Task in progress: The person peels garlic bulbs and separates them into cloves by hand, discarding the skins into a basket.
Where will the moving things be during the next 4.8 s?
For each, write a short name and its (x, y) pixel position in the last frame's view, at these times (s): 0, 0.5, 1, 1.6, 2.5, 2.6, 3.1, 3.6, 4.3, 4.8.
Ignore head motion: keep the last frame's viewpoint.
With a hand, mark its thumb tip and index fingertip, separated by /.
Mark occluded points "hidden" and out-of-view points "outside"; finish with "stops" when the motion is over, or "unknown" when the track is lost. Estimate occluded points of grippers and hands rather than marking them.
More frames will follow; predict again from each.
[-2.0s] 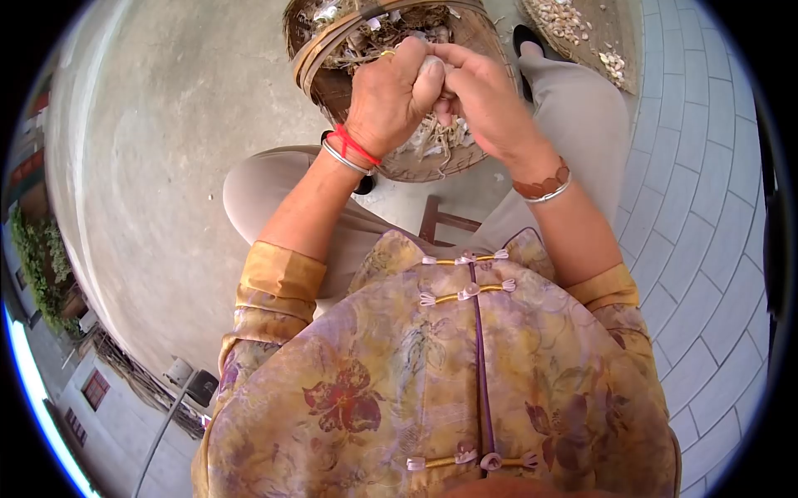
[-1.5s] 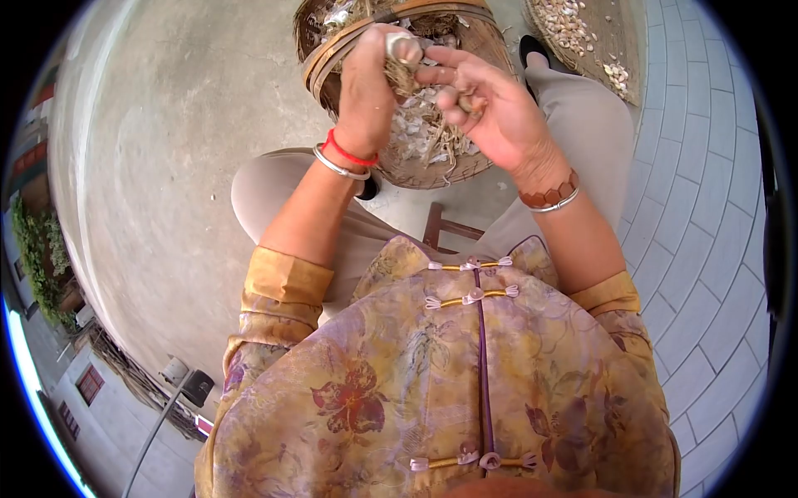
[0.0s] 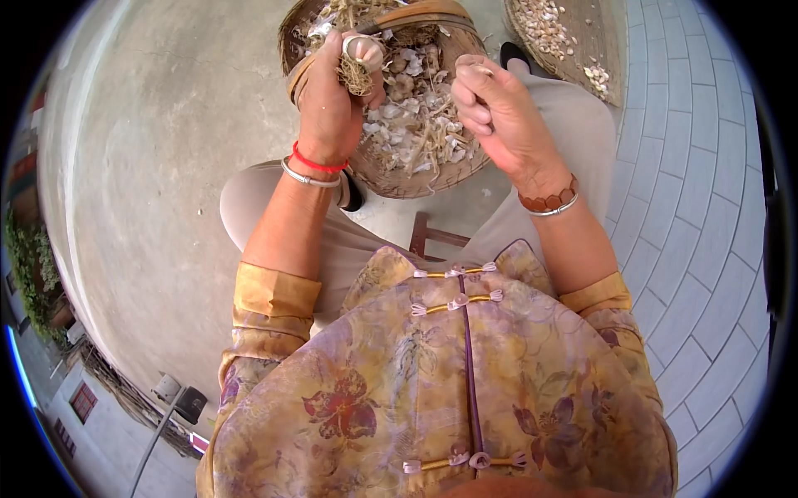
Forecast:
garlic bulb with dry roots: (360, 59) (371, 73) (409, 94) hidden hidden hidden hidden hidden hidden hidden
pale garlic clove: (481, 71) (499, 62) (462, 103) (451, 89) (435, 69) (437, 71) (432, 71) (442, 73) (433, 84) (444, 80)
left hand: (330, 35)/(381, 49) (363, 47)/(390, 61) (451, 95)/(445, 91) (444, 85)/(436, 90) (433, 76)/(430, 88) (431, 76)/(426, 88) (423, 68)/(424, 80) (423, 82)/(417, 91) (422, 84)/(416, 89) (415, 76)/(404, 80)
right hand: (467, 67)/(459, 72) (487, 63)/(467, 55) (443, 102)/(433, 55) (433, 100)/(425, 61) (447, 78)/(420, 64) (447, 79)/(420, 63) (436, 83)/(415, 59) (453, 70)/(431, 59) (445, 75)/(432, 71) (450, 69)/(432, 68)

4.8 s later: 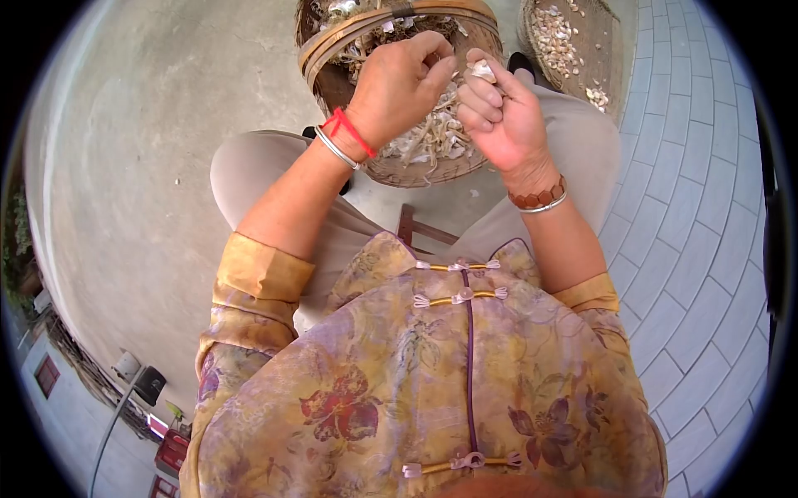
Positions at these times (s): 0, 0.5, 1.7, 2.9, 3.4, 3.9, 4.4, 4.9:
pale garlic clove: (483, 72) (472, 81) (472, 75) (473, 66) (612, 46) hidden hidden hidden
left hand: (455, 63)/(440, 64) (459, 67)/(451, 75) (460, 82)/(450, 77) (444, 76)/(433, 79) (449, 83)/(435, 88) (456, 64)/(454, 86) (453, 67)/(457, 87) (452, 66)/(461, 78)
right hand: (490, 63)/(475, 58) (478, 70)/(466, 68) (481, 66)/(473, 66) (484, 58)/(467, 58) (613, 36)/(609, 43) (623, 80)/(612, 71) (598, 170)/(596, 160) (598, 222)/(601, 217)

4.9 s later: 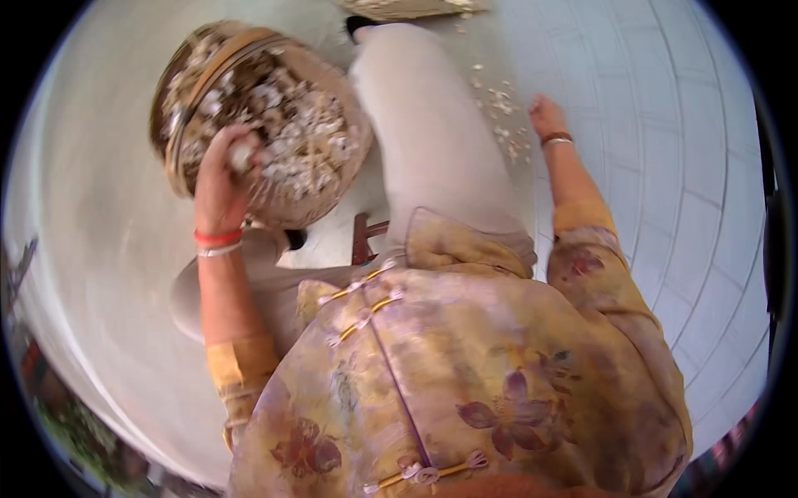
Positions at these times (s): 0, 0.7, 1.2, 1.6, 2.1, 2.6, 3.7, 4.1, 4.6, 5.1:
garlic bulb with dry roots: (242, 154) (198, 162) (201, 155) (204, 155) (205, 150) (217, 151) (214, 148) (216, 145) (215, 151) (210, 144)
left hand: (229, 132)/(245, 131) (178, 156)/(200, 141) (177, 152)/(208, 147) (182, 152)/(200, 157) (193, 158)/(204, 148) (200, 164)/(207, 155) (200, 163)/(203, 172) (199, 159)/(201, 153) (201, 163)/(197, 170) (201, 162)/(204, 167)
right hand: (538, 103)/(537, 96) (213, 151)/(190, 137) (204, 161)/(200, 141) (198, 163)/(199, 150) (212, 162)/(197, 142) (223, 162)/(207, 145) (217, 160)/(205, 142) (222, 157)/(203, 138) (221, 161)/(203, 142) (218, 156)/(201, 132)

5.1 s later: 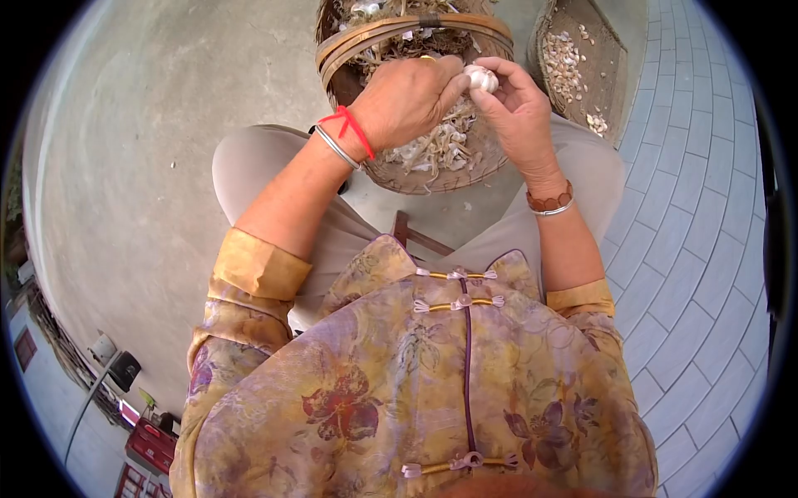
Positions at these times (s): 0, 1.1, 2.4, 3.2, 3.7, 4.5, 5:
left hand: (465, 82)/(446, 82) (459, 73)/(465, 78) (477, 69)/(476, 62) (491, 90)/(487, 90) (488, 74)/(493, 91) (498, 74)/(495, 77) (489, 71)/(490, 82)
right hand: (472, 93)/(477, 63) (471, 98)/(480, 66) (500, 79)/(488, 62) (508, 84)/(492, 67) (509, 77)/(497, 63) (507, 71)/(489, 67) (508, 69)/(498, 67)

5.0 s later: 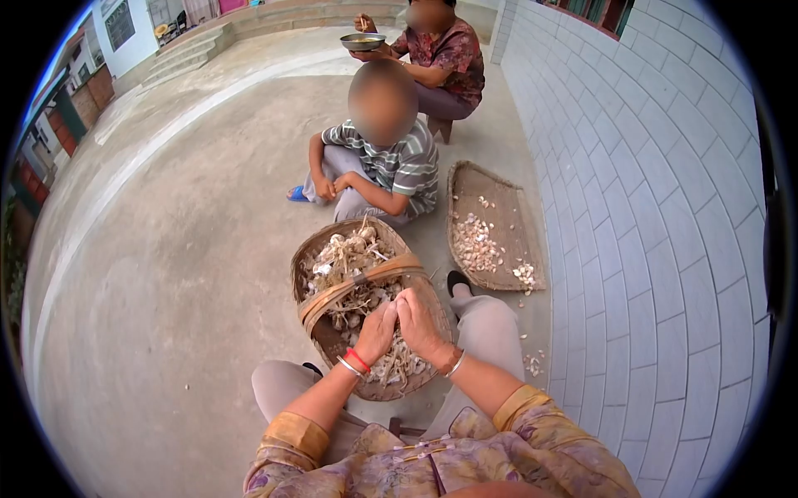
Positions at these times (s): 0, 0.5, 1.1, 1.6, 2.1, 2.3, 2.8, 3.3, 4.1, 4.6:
garlic bulb with dry roots: (395, 306) (396, 313) (412, 303) (408, 320) (403, 317) (404, 317) (428, 298) (450, 282) hidden hidden
left hand: (393, 306)/(400, 310) (387, 309)/(390, 316) (373, 299)/(400, 307) (370, 305)/(388, 301) (377, 304)/(388, 303) (381, 307)/(387, 304) (382, 313)/(384, 313) (377, 303)/(381, 308) (401, 316)/(402, 311) (426, 334)/(424, 314)
right hand: (402, 300)/(398, 300) (400, 300)/(398, 303) (418, 283)/(407, 288) (398, 305)/(399, 310) (383, 315)/(386, 310) (383, 315)/(386, 311) (383, 314)/(382, 319) (444, 260)/(441, 264) (480, 260)/(474, 251) (425, 341)/(431, 336)

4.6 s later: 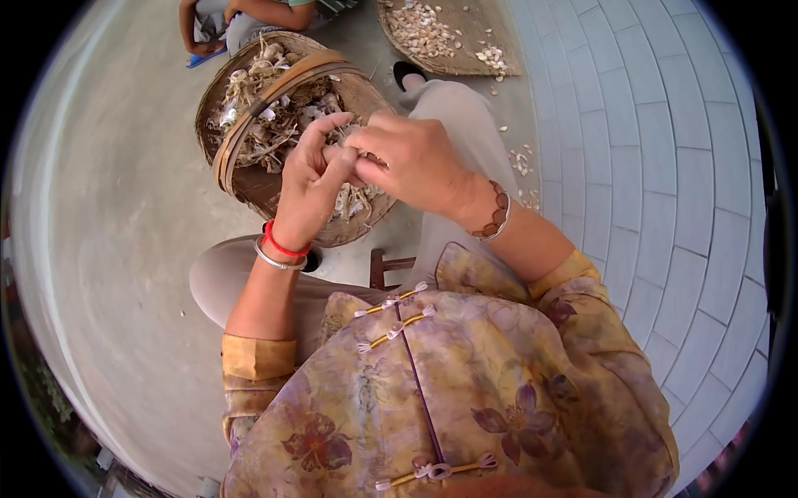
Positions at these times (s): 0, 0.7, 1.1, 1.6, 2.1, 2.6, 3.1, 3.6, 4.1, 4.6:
garlic bulb with dry roots: hidden (562, 151) (387, 77) (316, 116) (299, 122) (302, 127) (316, 136) (324, 123) hidden hidden
pale garlic clove: hidden hidden hidden hidden hidden (268, 122) (279, 124) (289, 121) (285, 95) hidden
left hand: (355, 150)/(347, 119) (278, 130)/(291, 126) (310, 124)/(324, 122) (314, 127)/(317, 129) (293, 120)/(300, 125) (256, 123)/(284, 115) (283, 127)/(297, 121) (284, 130)/(298, 125) (309, 94)/(317, 104) (459, 46)/(456, 54)
right hand: (358, 162)/(365, 151) (565, 131)/(559, 129) (387, 40)/(367, 44) (316, 96)/(308, 107) (300, 122)/(291, 117) (309, 106)/(291, 115) (290, 121)/(301, 128) (295, 131)/(305, 134) (346, 175)/(355, 168) (368, 195)/(367, 190)

